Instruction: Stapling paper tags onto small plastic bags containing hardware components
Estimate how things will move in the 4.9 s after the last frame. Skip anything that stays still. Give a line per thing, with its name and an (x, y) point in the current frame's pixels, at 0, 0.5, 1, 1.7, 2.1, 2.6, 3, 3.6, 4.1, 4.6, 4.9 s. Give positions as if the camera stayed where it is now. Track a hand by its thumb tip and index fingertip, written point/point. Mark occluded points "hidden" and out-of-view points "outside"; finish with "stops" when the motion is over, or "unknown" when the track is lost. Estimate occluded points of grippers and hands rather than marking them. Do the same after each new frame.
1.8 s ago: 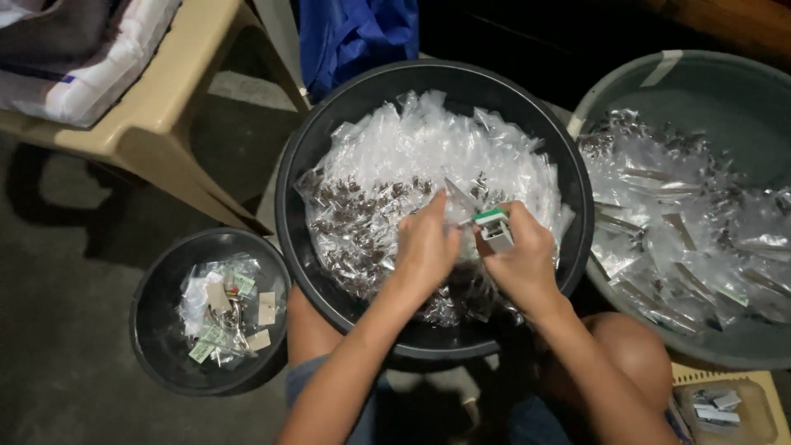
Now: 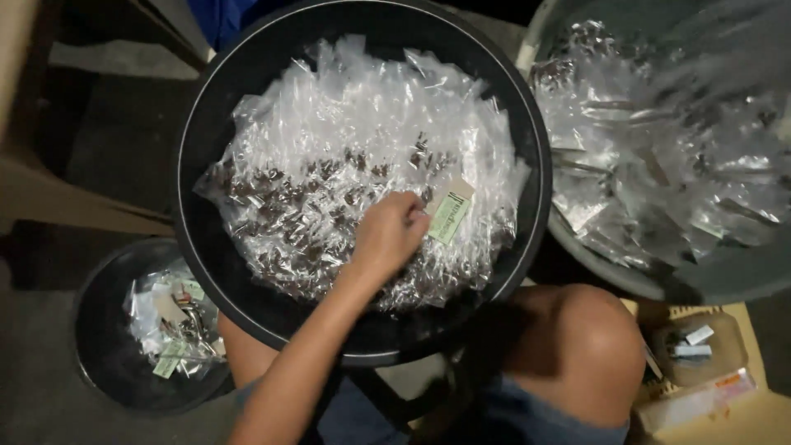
green and white stapler: hidden hidden (499, 179) (541, 145) (516, 143) (453, 165) (518, 176) (540, 174) (477, 158) (499, 208) (486, 202)
green printed paper tag: (449, 216) (450, 229) (436, 215) (470, 156) (440, 151) (382, 172) (435, 176) (462, 176) (396, 164) (401, 230) (410, 222)
small clear bag of hardware: hidden hidden hidden hidden hidden hidden hidden (360, 186) (387, 229) (394, 294) (394, 288)
left hand: (427, 222)/(425, 224) (451, 256)/(440, 226) (439, 237)/(426, 225) (315, 128)/(315, 131) (308, 98)/(299, 105) (204, 118)/(213, 119) (355, 137)/(351, 145) (358, 175)/(362, 183) (398, 254)/(380, 227) (388, 263)/(395, 257) (402, 243)/(396, 219)

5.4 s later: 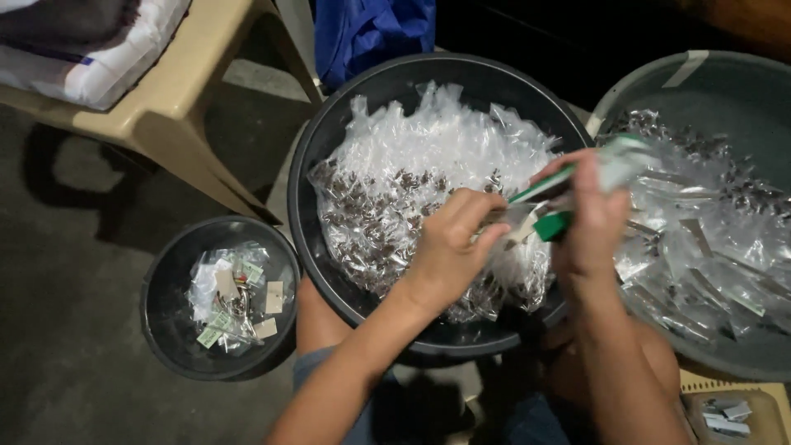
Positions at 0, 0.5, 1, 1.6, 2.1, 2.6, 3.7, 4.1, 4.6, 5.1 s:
green and white stapler: (581, 183) (547, 184) (564, 178) (552, 189) (581, 179) (532, 190) (542, 207) (591, 200) (585, 193) (576, 164)
green printed paper tag: (504, 213) (490, 224) (513, 214) (490, 228) (480, 224) (488, 224) (478, 229) (517, 206) (512, 194) (494, 163)
small clear bag of hardware: (507, 257) (489, 264) (511, 251) (493, 265) (486, 262) (492, 264) (484, 261) (504, 232) (504, 223) (492, 203)
small clear bag of hardware: hidden hidden hidden hidden hidden hidden hidden hidden (371, 124) (463, 188)
left hand: (510, 227)/(506, 207) (504, 242)/(497, 222) (520, 229)/(515, 212) (486, 238)/(483, 224) (484, 239)/(475, 223) (492, 239)/(484, 224) (476, 250)/(462, 223) (385, 138)/(358, 142) (383, 138)/(387, 146) (478, 210)/(467, 212)
right hand: (588, 154)/(571, 164) (529, 160)/(522, 185) (562, 151)/(557, 181) (548, 161)/(551, 181) (569, 158)/(570, 168) (534, 167)/(522, 179) (498, 230)/(516, 208) (548, 214)/(566, 195) (545, 201)/(556, 191) (526, 172)/(545, 158)

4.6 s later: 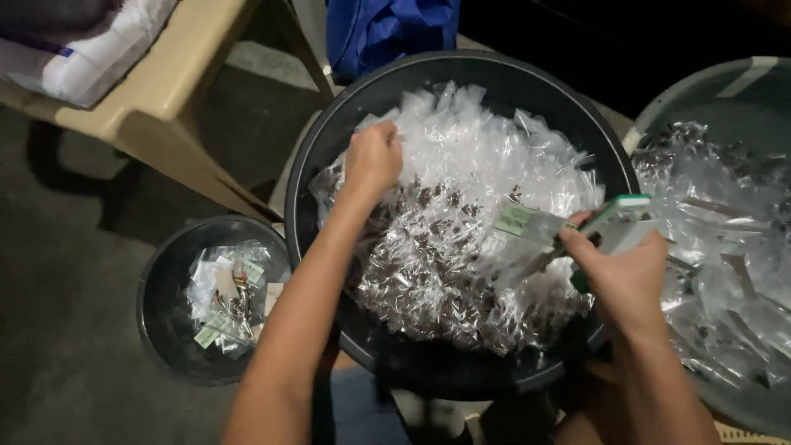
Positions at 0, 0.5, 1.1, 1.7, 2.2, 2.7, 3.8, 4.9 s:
green and white stapler: (613, 230) (609, 210) (628, 226) (645, 237) (621, 216) (571, 213) (618, 227) (634, 238)
green printed paper tag: (528, 222) (509, 198) (508, 222) (523, 227) (504, 232) (499, 246) (547, 200) (516, 224)
small clear bag of hardware: (517, 253) (504, 244) (500, 270) hidden hidden hidden hidden hidden
small clear bag of hardware: (377, 130) (471, 231) (497, 258) (496, 265) (499, 277) (499, 286) (524, 231) hidden
small clear bag of hardware: hidden hidden hidden hidden hidden hidden (391, 128) (506, 265)
left hand: (389, 145)/(394, 154) (486, 260)/(474, 255) (499, 229)/(490, 215) (512, 275)/(516, 226) (503, 245)/(492, 227) (496, 259)/(492, 243) (411, 143)/(412, 147) (527, 286)/(546, 249)
right hand: (565, 234)/(579, 223) (547, 212)/(571, 199) (552, 234)/(575, 218) (560, 240)/(596, 224) (600, 182)/(585, 194) (559, 186)/(562, 209) (564, 229)/(590, 218) (552, 243)/(578, 218)

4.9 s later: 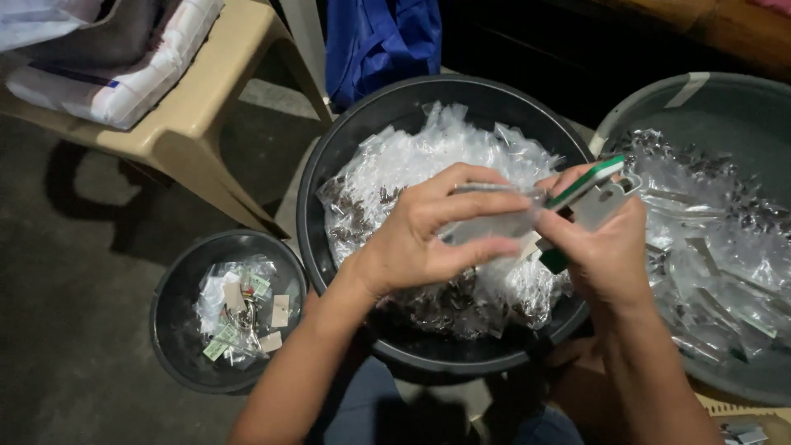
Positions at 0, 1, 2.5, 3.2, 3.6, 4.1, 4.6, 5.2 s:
green and white stapler: (591, 200) (545, 168) (545, 183) (520, 192) (572, 189) (553, 230) (529, 235) (536, 234)
green printed paper tag: (497, 194) (482, 210) (483, 220) (480, 235) (470, 228) (487, 219) (483, 222) (485, 236)
small clear bag of hardware: (492, 229) (487, 254) (489, 266) (494, 277) (481, 268) (488, 253) (482, 256) (449, 246)
left hand: (509, 239)/(520, 204) (487, 220)/(478, 210) (494, 232)/(488, 217) (498, 260)/(485, 229) (479, 252)/(465, 216) (511, 281)/(448, 201) (458, 235)/(457, 229) (500, 260)/(459, 181)
right hand: (528, 211)/(547, 190) (544, 131)/(538, 169) (545, 152)/(542, 175) (509, 165)/(513, 189) (547, 165)/(549, 183) (510, 237)/(524, 228) (508, 246)/(518, 233) (497, 250)/(517, 241)

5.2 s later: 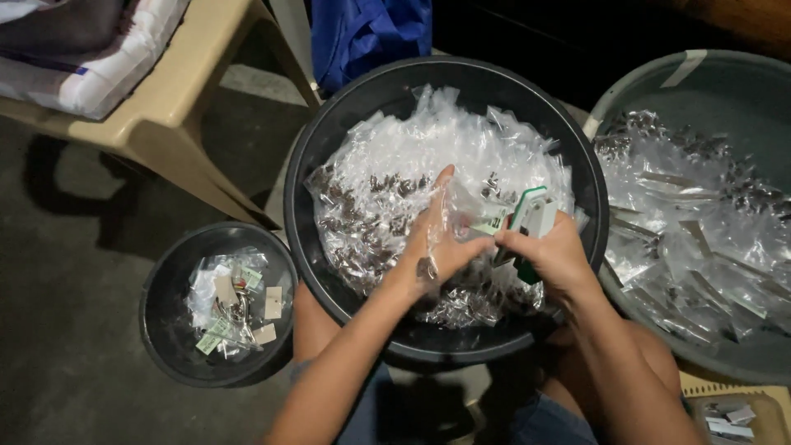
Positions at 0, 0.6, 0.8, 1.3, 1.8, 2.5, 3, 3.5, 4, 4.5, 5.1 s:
green and white stapler: (530, 220) (523, 227) (530, 240) (539, 220) (760, 116) (703, 241) (704, 197) (565, 193) (558, 210) (633, 197) (609, 188)
green printed paper tag: (478, 224) (468, 234) (480, 237) (491, 237) (703, 145) (679, 253) hidden hidden hidden hidden hidden
green printed paper tag: (516, 236) (516, 236) (516, 236) (516, 236) (516, 236) (516, 236) (516, 239) (505, 246) (509, 233) (550, 199) (535, 190)
small clear bag of hardware: (442, 235) (461, 170) (479, 190) (485, 285) (621, 206) (672, 279) hidden hidden hidden hidden hidden
small clear bag of hardware: hidden hidden hidden hidden hidden hidden hidden hidden hidden (420, 122) (441, 78)
left hand: (494, 248)/(451, 168) (466, 209)/(430, 154) (481, 256)/(453, 156) (502, 273)/(510, 240) (473, 309)/(475, 307) (482, 254)/(483, 252) (491, 252)/(499, 244) (489, 241)/(490, 250) (503, 224)/(501, 226) (427, 133)/(410, 128) (441, 101)/(423, 111)
right hand: (491, 237)/(511, 228) (493, 248)/(508, 236) (498, 250)/(511, 238) (524, 249)/(533, 215) (716, 148)/(747, 118) (713, 258)/(727, 247) (661, 197)/(675, 191) (539, 216)/(552, 190) (530, 232)/(542, 216) (583, 206)/(600, 196) (565, 196)/(573, 189)

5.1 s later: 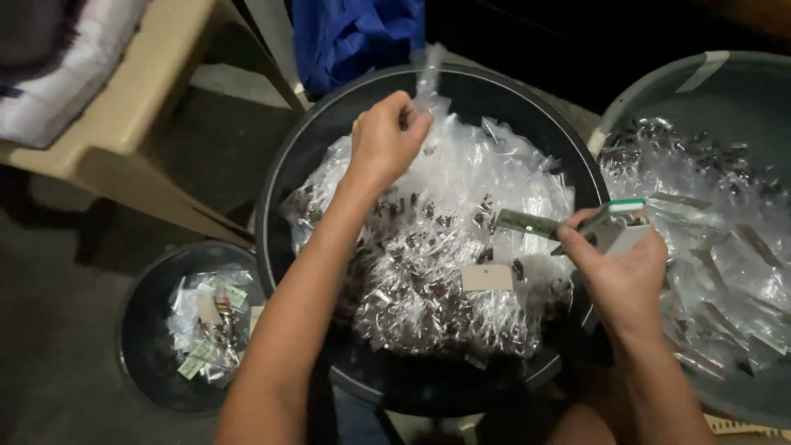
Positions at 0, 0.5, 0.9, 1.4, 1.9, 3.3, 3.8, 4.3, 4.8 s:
green and white stapler: (614, 226) (598, 253) (559, 260) (579, 265) (581, 260) (552, 238) (672, 247) (648, 240) (541, 236)
green printed paper tag: (529, 225) (497, 230) (477, 243) (448, 254) (460, 253) (484, 251) (572, 239) (556, 234) (466, 235)
small clear bag of hardware: (425, 93) (435, 109) (479, 150) (455, 224) (450, 293) (479, 295) (551, 265) (535, 265) (463, 273)
small clear bag of hardware: hidden hidden hidden hidden hidden hidden hidden (438, 173) (417, 210)
left hand: (426, 118)/(405, 130) (418, 144)/(398, 155) (453, 211)/(436, 184) (473, 281)/(449, 184) (471, 320)/(480, 273) (490, 270)/(491, 235) (442, 150)/(423, 138) (447, 175)/(430, 170) (444, 171)/(427, 171)
right hand: (563, 232)/(573, 225) (537, 244)/(557, 235) (507, 256)/(525, 245) (497, 261)/(528, 243) (500, 267)/(533, 242) (509, 252)/(518, 241) (607, 247)/(635, 240) (590, 243)/(602, 237) (493, 242)/(513, 232)

